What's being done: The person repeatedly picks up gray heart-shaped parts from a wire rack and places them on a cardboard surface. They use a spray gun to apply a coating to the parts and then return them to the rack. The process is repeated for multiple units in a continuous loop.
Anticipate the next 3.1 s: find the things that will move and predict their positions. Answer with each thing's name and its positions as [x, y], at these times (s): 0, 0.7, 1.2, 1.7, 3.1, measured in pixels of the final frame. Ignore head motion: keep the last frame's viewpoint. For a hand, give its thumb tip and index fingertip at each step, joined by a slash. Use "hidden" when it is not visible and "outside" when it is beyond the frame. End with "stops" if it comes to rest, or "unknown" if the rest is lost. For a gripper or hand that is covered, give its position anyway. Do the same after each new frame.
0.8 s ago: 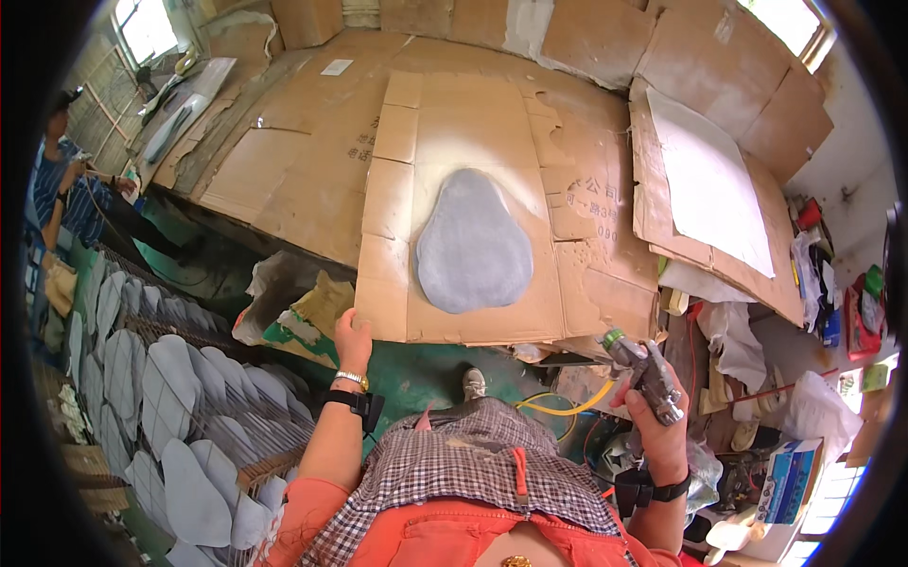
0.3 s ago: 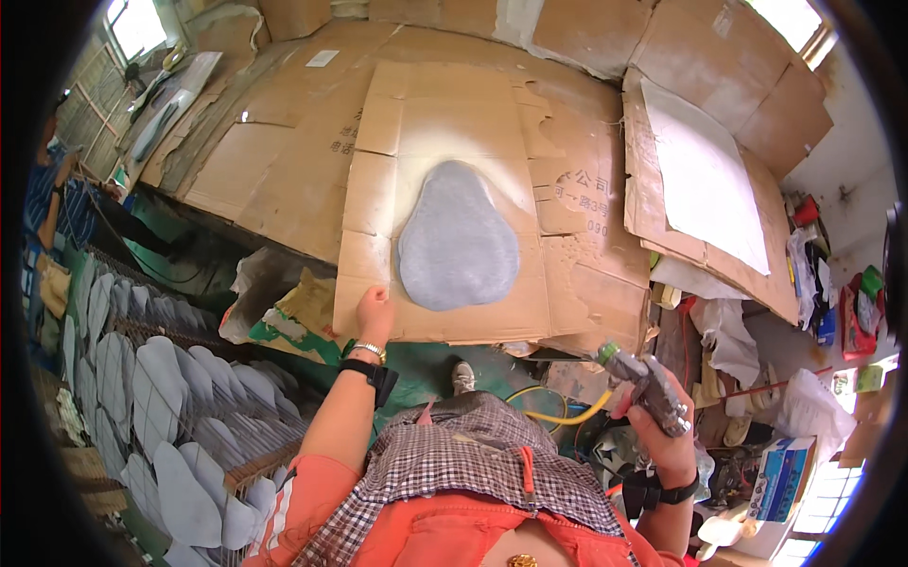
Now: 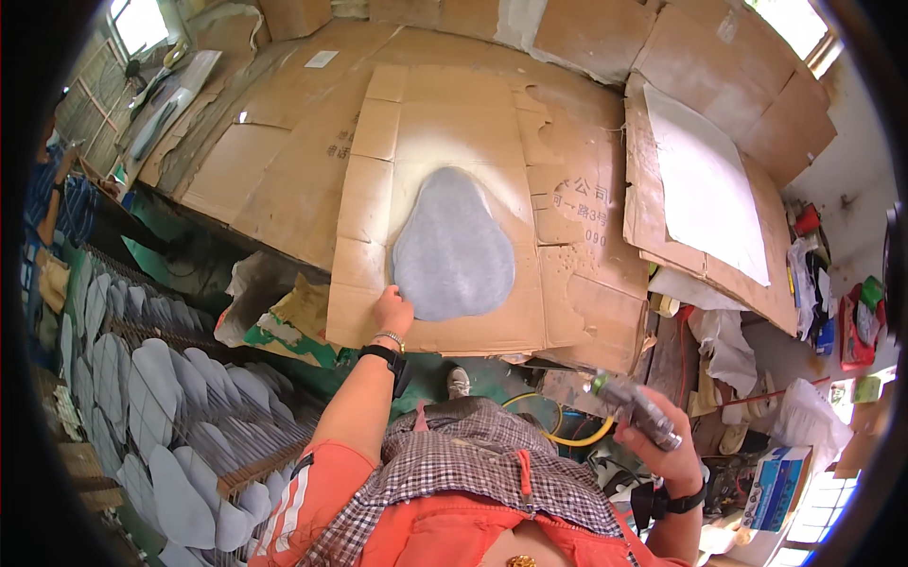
metal spray gun with yellow hose: [638, 408] [663, 388] [671, 420] [627, 381] [576, 344]
gray heart-shaped part: [453, 248] [450, 247] [449, 249] [458, 213] hidden
left hand: [404, 302]/[397, 291] [408, 292]/[402, 288] [404, 299]/[403, 291] [435, 216]/[433, 186] [225, 320]/[218, 318]
right hand: [625, 434]/[630, 395] [643, 415]/[650, 372] [653, 443]/[661, 402] [614, 407]/[616, 365] [567, 370]/[563, 341]

